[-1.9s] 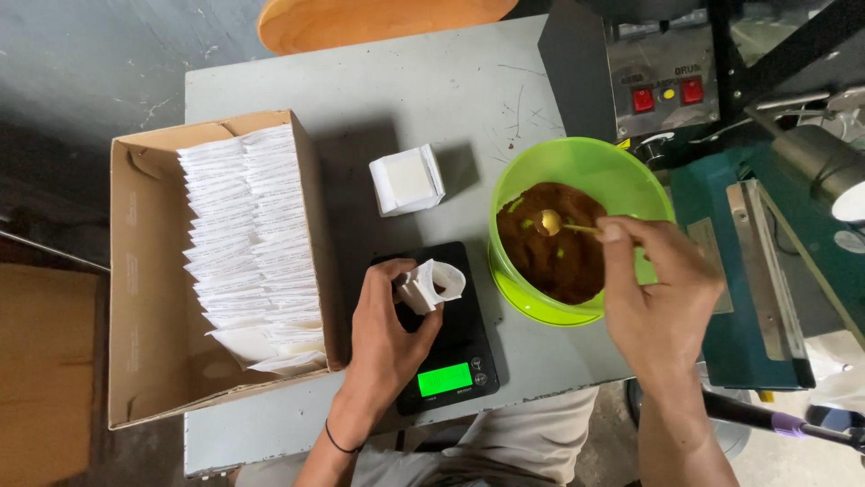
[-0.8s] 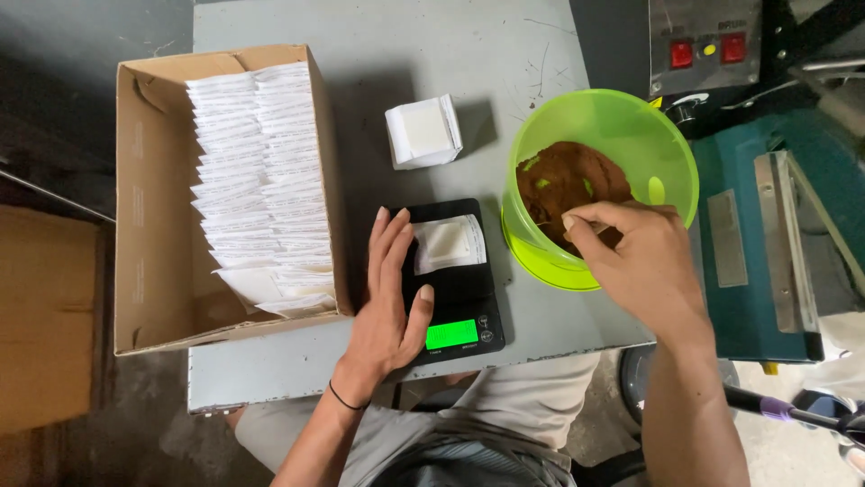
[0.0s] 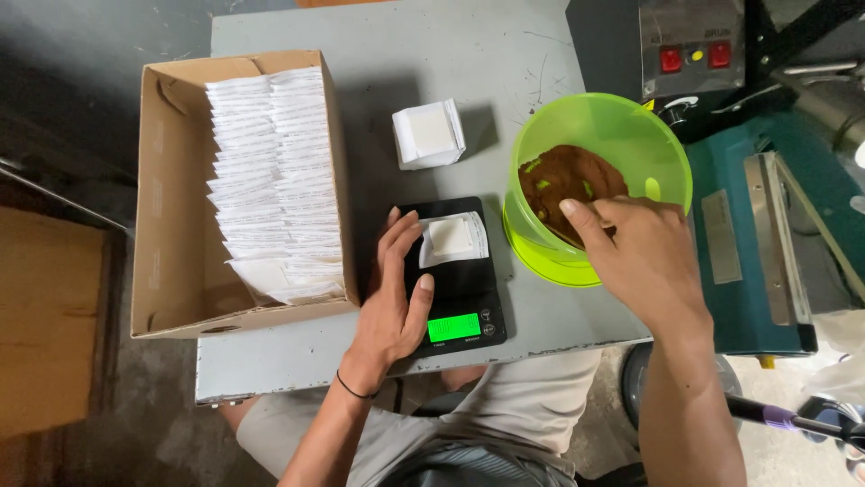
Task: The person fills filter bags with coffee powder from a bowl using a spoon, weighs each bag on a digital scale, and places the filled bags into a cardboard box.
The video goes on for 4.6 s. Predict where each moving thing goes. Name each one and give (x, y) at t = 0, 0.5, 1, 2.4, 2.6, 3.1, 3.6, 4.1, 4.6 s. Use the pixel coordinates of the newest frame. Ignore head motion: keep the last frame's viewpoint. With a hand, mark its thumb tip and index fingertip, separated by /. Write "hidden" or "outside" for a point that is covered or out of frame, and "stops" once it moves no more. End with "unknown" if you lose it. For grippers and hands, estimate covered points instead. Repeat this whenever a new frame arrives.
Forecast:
white paper filter bag: (453, 238) (453, 238) (440, 236) (431, 184) (435, 189) (429, 183) (430, 178) (427, 182) (425, 193)
left hand: (429, 279)/(424, 230) (430, 279)/(431, 240) (425, 279)/(428, 244) (442, 207)/(433, 191) (459, 218)/(446, 187) (436, 205)/(444, 187) (423, 200)/(439, 191) (419, 201)/(424, 203) (411, 196)/(417, 203)
right hand: (562, 207)/(587, 246) (488, 284)/(494, 250) (454, 245)/(464, 256) (449, 149)/(424, 152) (453, 147)/(428, 154) (454, 137)/(413, 149) (459, 137)/(420, 147) (448, 153)/(428, 160) (422, 177)/(415, 171)

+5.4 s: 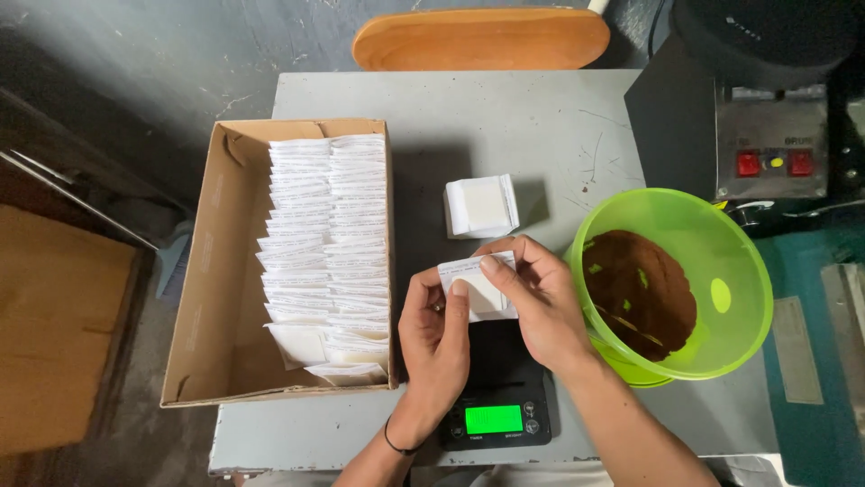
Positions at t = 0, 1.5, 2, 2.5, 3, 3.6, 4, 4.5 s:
white paper filter bag: (478, 287) (258, 348) (284, 362) (287, 354) (297, 355) stops
left hand: (458, 287)/(463, 277) (166, 303)/(193, 306) (254, 331)/(256, 326) (255, 322)/(256, 320) (243, 298)/(243, 297) (389, 250)/(382, 248) (466, 237)/(466, 192) (464, 240)/(466, 200)
right hand: (485, 263)/(482, 262) (258, 348)/(277, 339) (298, 362)/(312, 358) (297, 350)/(310, 349) (293, 323)/(299, 322) (470, 244)/(452, 221) (499, 242)/(495, 204) (509, 239)/(498, 202)

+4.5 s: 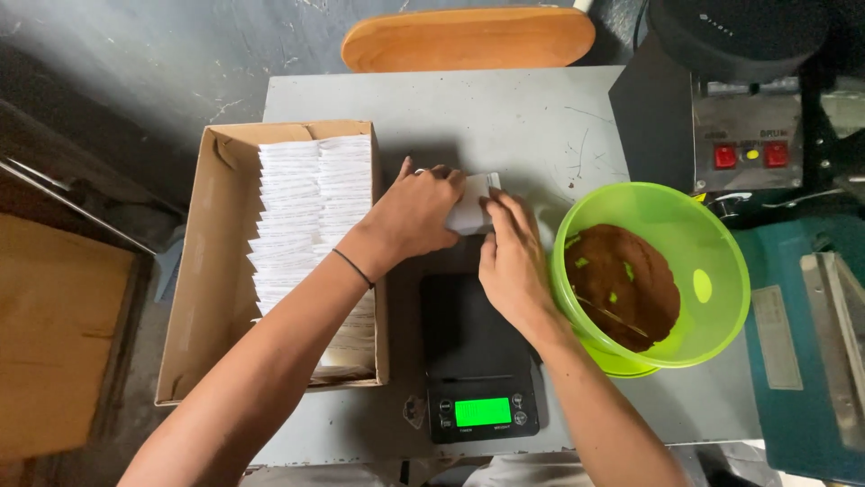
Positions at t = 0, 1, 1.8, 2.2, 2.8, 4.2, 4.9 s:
white paper filter bag: (472, 202) (482, 198) (452, 236) (458, 258) (464, 245) (449, 283) (458, 271)
left hand: (451, 237)/(452, 198) (454, 206)/(470, 192) (414, 231)/(427, 209) (474, 303)/(466, 274) (480, 279)/(469, 266) (477, 296)/(475, 297) (468, 298)/(463, 306)
right hand: (494, 236)/(483, 199) (483, 235)/(486, 189) (460, 241)/(475, 255) (471, 272)/(484, 281) (494, 278)/(470, 264) (485, 303)/(477, 285) (493, 292)/(485, 287)

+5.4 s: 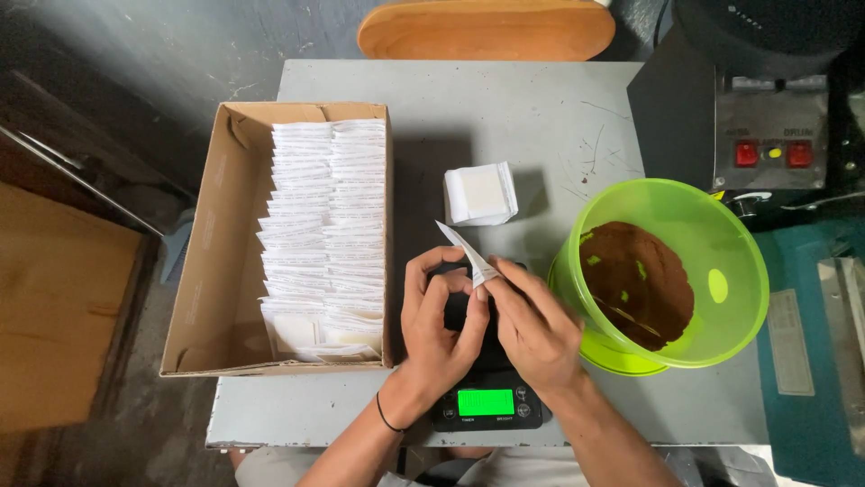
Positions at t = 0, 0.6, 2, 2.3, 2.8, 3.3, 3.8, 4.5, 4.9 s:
small gold spoon: (634, 319) (634, 319) (634, 319) (635, 315) (637, 309) (629, 307) (624, 299) (667, 281) (693, 270)
white paper filter bag: (468, 254) (483, 261) (515, 301) (528, 299) (587, 319) (583, 324) (577, 323) (586, 318) (595, 312)
left hand: (478, 287)/(470, 295) (478, 298)/(474, 293) (500, 304)/(513, 272) (530, 299)/(530, 268) (582, 330)/(602, 285) (576, 336)/(594, 293) (575, 341)/(595, 293) (591, 334)/(600, 286) (598, 324)/(610, 280)
right hand: (496, 275)/(482, 283) (499, 280)/(484, 280) (510, 330)/(518, 304) (639, 287)/(641, 277) (674, 312)/(680, 335) (672, 310)/(660, 320) (653, 310)/(642, 316) (651, 228)/(637, 239) (696, 270)/(698, 291)

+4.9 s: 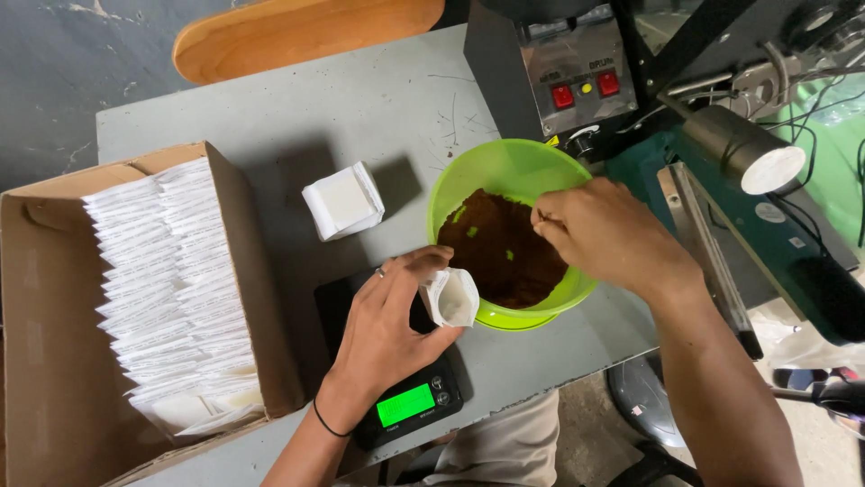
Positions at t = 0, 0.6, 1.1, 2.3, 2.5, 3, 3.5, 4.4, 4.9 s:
small gold spoon: (539, 223) (520, 201) (526, 220) (531, 198) (518, 200) (455, 281) (501, 218) (524, 196) (462, 277)
white paper filter bag: (450, 298) (441, 300) (437, 302) (423, 266) (426, 264) (425, 267) (421, 266) (426, 263) (431, 268)
left hand: (460, 307)/(450, 264) (455, 311)/(440, 271) (454, 315)/(439, 270) (446, 292)/(412, 241) (445, 293)/(411, 240) (450, 291)/(414, 242) (444, 289)/(412, 244) (451, 286)/(417, 240) (456, 290)/(425, 248)
right hand: (542, 222)/(551, 240) (521, 187)/(510, 179) (532, 205)/(522, 213) (562, 169)/(542, 174) (553, 167)/(531, 177) (490, 282)/(459, 286) (509, 212)/(496, 209) (562, 158)/(541, 166) (510, 278)/(482, 283)

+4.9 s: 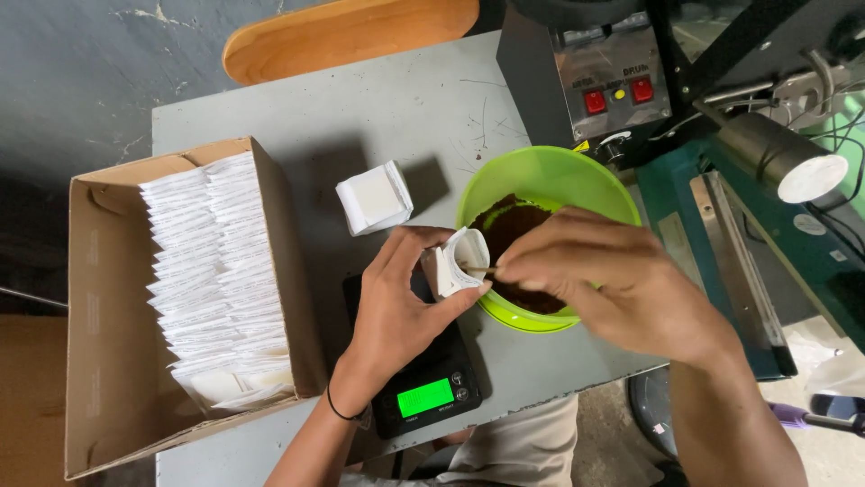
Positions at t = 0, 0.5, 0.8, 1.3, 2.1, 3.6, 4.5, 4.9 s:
small gold spoon: (489, 271) (518, 222) (525, 223) (527, 231) (492, 242) (499, 229) (514, 224) (469, 253)
white paper filter bag: (458, 262) (444, 264) (433, 266) (433, 277) (417, 306) (420, 304) (428, 274) (411, 284)
left hand: (482, 285)/(454, 242) (469, 286)/(437, 238) (456, 289)/(424, 243) (457, 299)/(423, 253) (436, 334)/(404, 280) (408, 333)/(392, 269) (439, 302)/(407, 258) (419, 309)/(394, 275)
right hand: (536, 273)/(509, 276) (529, 219)/(518, 214) (538, 212)/(527, 212) (545, 218)/(532, 218) (508, 234)/(496, 231) (518, 213)/(507, 212) (553, 205)/(540, 200) (505, 251)/(492, 240)

